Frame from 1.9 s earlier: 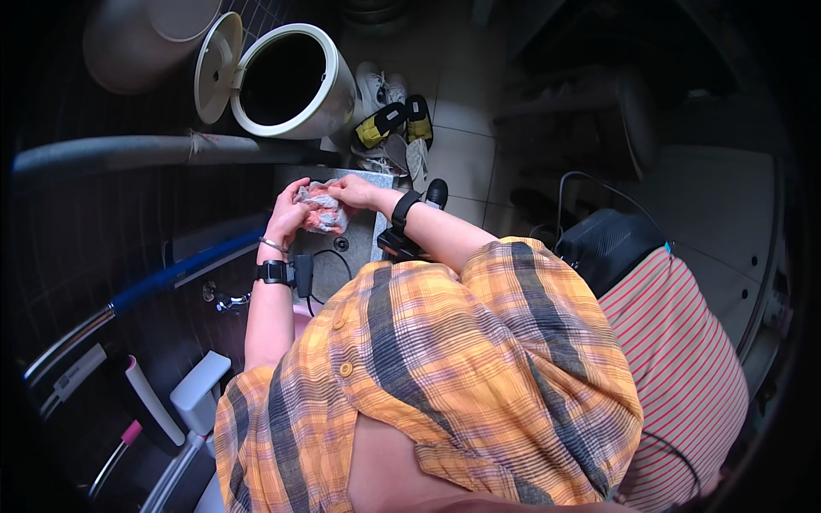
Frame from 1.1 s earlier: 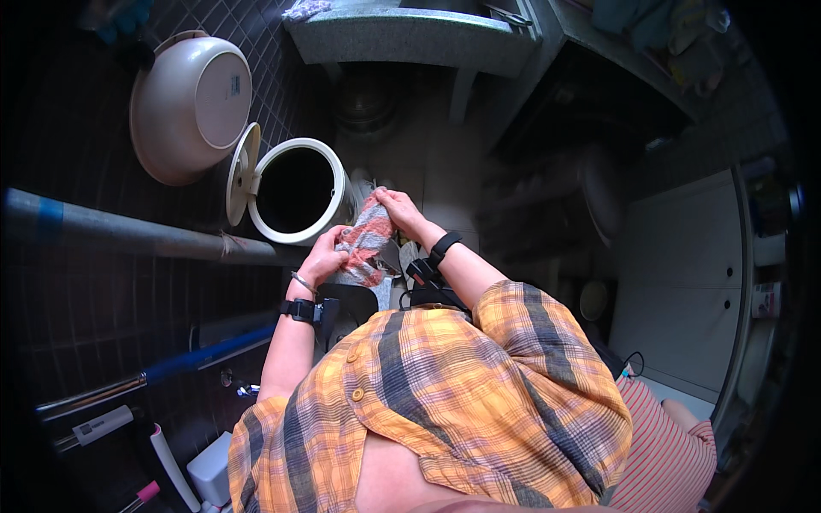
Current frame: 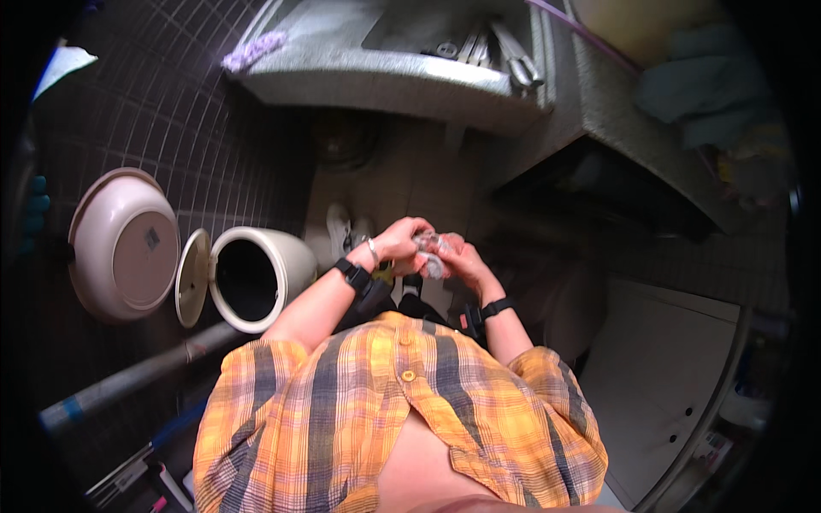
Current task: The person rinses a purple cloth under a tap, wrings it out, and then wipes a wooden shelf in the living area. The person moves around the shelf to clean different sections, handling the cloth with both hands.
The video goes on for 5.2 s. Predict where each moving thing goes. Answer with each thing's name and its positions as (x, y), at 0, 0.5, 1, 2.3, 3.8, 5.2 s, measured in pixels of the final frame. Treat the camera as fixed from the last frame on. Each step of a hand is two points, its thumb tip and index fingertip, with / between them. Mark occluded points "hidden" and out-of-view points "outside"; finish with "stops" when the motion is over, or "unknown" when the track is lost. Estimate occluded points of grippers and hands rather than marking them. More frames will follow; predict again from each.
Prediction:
orange and white striped cloth: (431, 254) (430, 208) (393, 152) (423, 128) (389, 93) (297, 51)
left hand: (416, 250)/(431, 233) (400, 202)/(416, 184) (378, 142)/(389, 134) (406, 115)/(421, 114) (367, 90)/(389, 86) (277, 42)/(285, 38)
right hand: (436, 248)/(434, 238) (440, 201)/(440, 191) (412, 143)/(414, 147) (445, 132)/(453, 144) (446, 49)/(470, 45) (310, 52)/(314, 48)

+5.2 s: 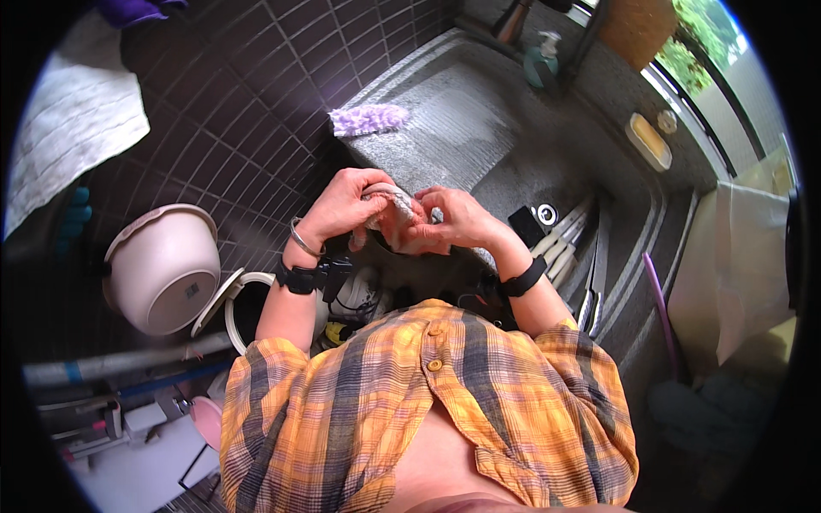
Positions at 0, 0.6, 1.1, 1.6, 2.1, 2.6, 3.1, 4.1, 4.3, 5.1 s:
orange and white striped cloth: (400, 218) (390, 178) (321, 159) (315, 187) (260, 202) (276, 264) (245, 236) (283, 213) (295, 214) (270, 202)
purple cloth: (135, 10) (135, 10) (135, 10) (135, 10) (135, 10) (135, 10) hidden outside (274, 65) (242, 164)
left hand: (385, 198)/(395, 195) (339, 183)/(334, 182) (261, 149)/(263, 156) (302, 142)/(305, 133) (248, 147)/(258, 140) (265, 216)/(272, 214) (229, 200)/(234, 190) (256, 147)/(263, 124) (288, 153)/(285, 109) (217, 155)/(244, 148)
right hand: (412, 227)/(419, 212) (411, 135)/(410, 113) (364, 101)/(360, 80) (284, 140)/(283, 115) unknown

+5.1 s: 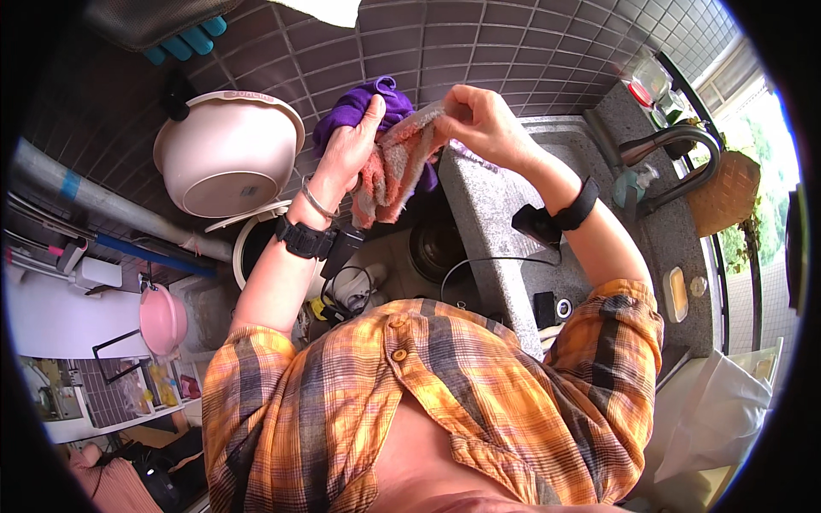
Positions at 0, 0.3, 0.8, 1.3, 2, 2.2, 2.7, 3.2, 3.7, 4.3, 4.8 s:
orange and white striped cloth: (395, 167) (435, 183) (434, 136) outside hidden hidden hidden hidden outside hidden outside
purple cloth: (362, 113) (374, 122) (381, 125) (382, 148) (372, 144) (383, 143) (380, 142) (365, 151) (378, 162) (376, 159) (357, 149)
left hand: (375, 94)/(397, 106) (394, 105)/(411, 112) (400, 111)/(422, 136) (381, 126)/(404, 156) (371, 125)/(390, 153) (385, 126)/(399, 157) (387, 125)/(399, 160) (371, 133)/(383, 167) (382, 144)/(394, 174) (382, 147)/(394, 170) (363, 136)/(378, 153)
right hand: (435, 123)/(446, 123) (457, 120)/(467, 117) (489, 58)/(479, 45) unknown

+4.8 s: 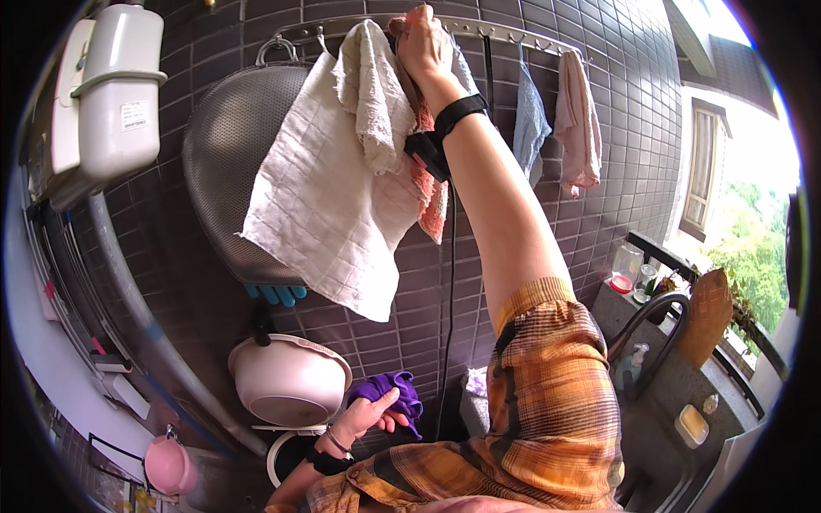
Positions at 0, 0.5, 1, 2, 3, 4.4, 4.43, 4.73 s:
orange and white striped cloth: (427, 160) (441, 140) (439, 160) hidden hidden hidden hidden hidden
purple cloth: (389, 396) (401, 398) (409, 404) (389, 446) (385, 498) outside outside (150, 504)
left hand: (394, 390)/(405, 401) (404, 388)/(414, 408) (413, 396)/(421, 413) (358, 428)/(380, 452) outside outside outside (135, 504)/(145, 503)
right hand: (401, 31)/(413, 19) (407, 68)/(424, 61) (415, 98)/(440, 67) (403, 414)/(407, 421) (381, 470)/(374, 456) outside outside (143, 487)/(146, 496)

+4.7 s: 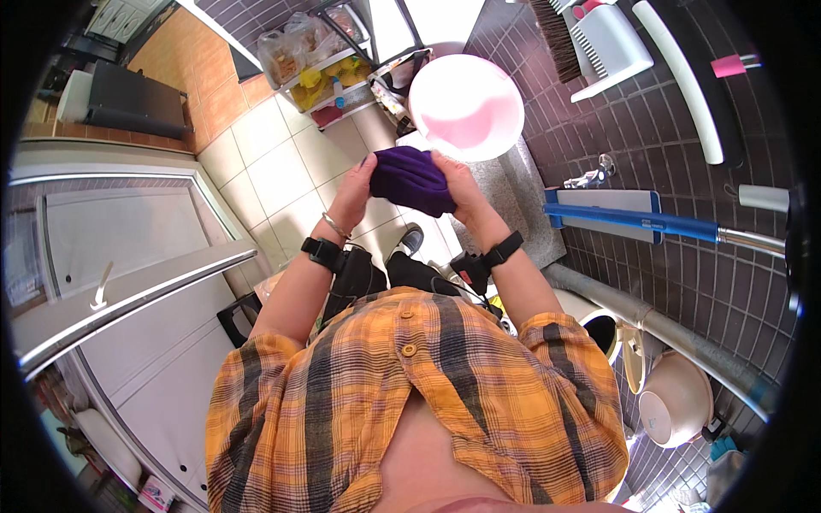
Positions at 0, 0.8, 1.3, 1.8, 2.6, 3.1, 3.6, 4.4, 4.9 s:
purple cloth: (410, 180) (500, 190) (506, 176) (505, 176) (492, 176) (499, 174) (508, 174) stops
left hand: (374, 152)/(396, 157) (506, 176)/(511, 170) (494, 143)/(509, 155) (494, 143)/(506, 155) (475, 142)/(495, 153) (480, 143)/(502, 152) (498, 141)/(515, 148) (502, 149)/(517, 158) (497, 157)/(517, 174)
right hand: (435, 152)/(417, 160) (577, 181)/(579, 196) (575, 192)/(571, 196) (568, 196)/(574, 197) (541, 180)/(535, 182) (529, 189)/(521, 187) (523, 200)/(519, 200) (543, 212)/(533, 218) (526, 192)/(531, 190)

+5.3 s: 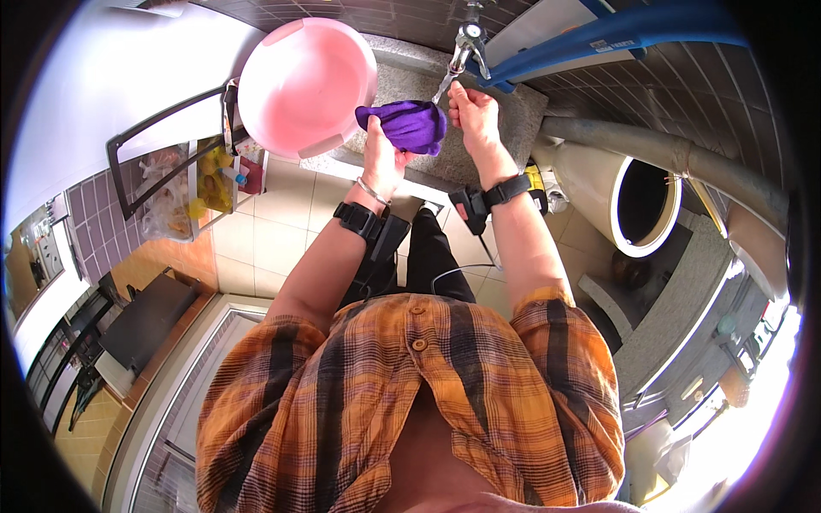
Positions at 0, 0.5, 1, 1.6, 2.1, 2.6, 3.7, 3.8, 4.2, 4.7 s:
purple cloth: (408, 126) (414, 125) (454, 100) (436, 88) (426, 87) (423, 102) (438, 106) (435, 99) (432, 105) (447, 109)
left hand: (370, 114)/(404, 109) (397, 104)/(417, 111) (444, 90)/(443, 78) (435, 79)/(437, 82) (413, 81)/(421, 79) (404, 94)/(413, 92) (411, 87)/(415, 88) (409, 82)/(418, 84) (423, 94)/(433, 90) (421, 89)/(434, 89)
right hand: (451, 83)/(446, 94) (405, 113)/(407, 100) (459, 73)/(463, 73) (454, 86)/(454, 88) (442, 87)/(443, 93) (439, 85)/(431, 84) (455, 97)/(461, 97) (454, 108)/(462, 100) (458, 80)/(437, 91) (444, 90)/(446, 91)

